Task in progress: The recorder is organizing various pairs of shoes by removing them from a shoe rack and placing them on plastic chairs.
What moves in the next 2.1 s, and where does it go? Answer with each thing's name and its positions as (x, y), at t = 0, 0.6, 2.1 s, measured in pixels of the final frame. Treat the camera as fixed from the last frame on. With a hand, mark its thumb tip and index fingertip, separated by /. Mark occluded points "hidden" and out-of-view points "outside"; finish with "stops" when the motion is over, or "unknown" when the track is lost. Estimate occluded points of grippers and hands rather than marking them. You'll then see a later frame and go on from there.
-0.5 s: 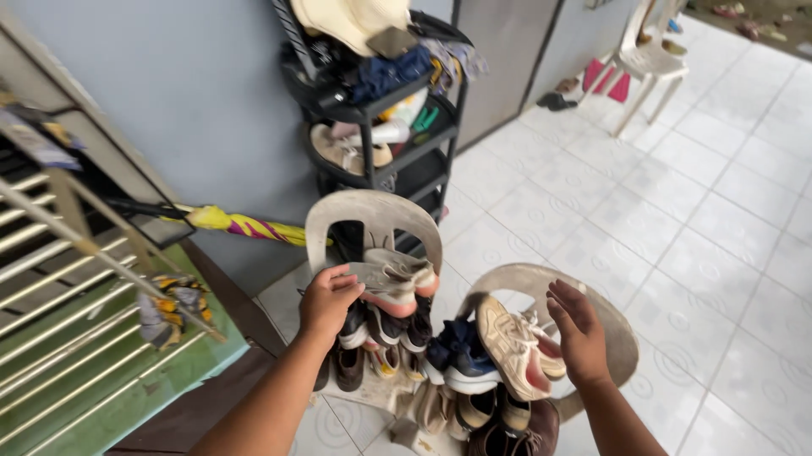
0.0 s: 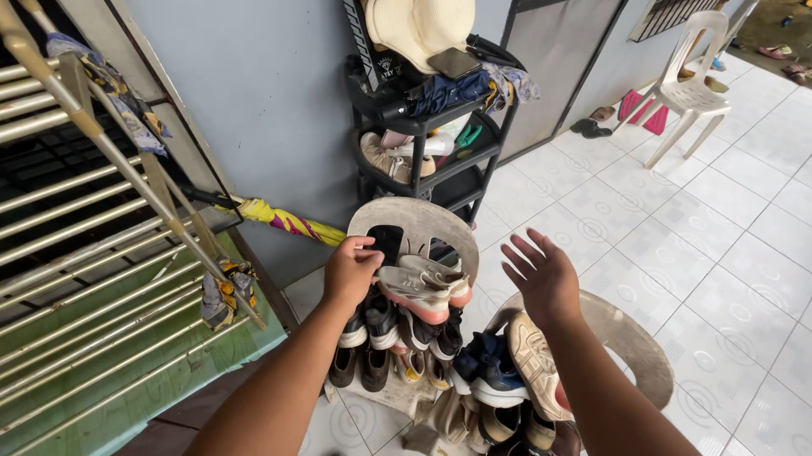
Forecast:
white spray bottle: (425, 147) (425, 147) (357, 183)
left hand: (381, 254)/(374, 236) (378, 158)/(383, 168) (295, 190)/(295, 187)
right hand: (547, 242)/(527, 231) (478, 170)/(457, 169) (345, 216)/(356, 180)

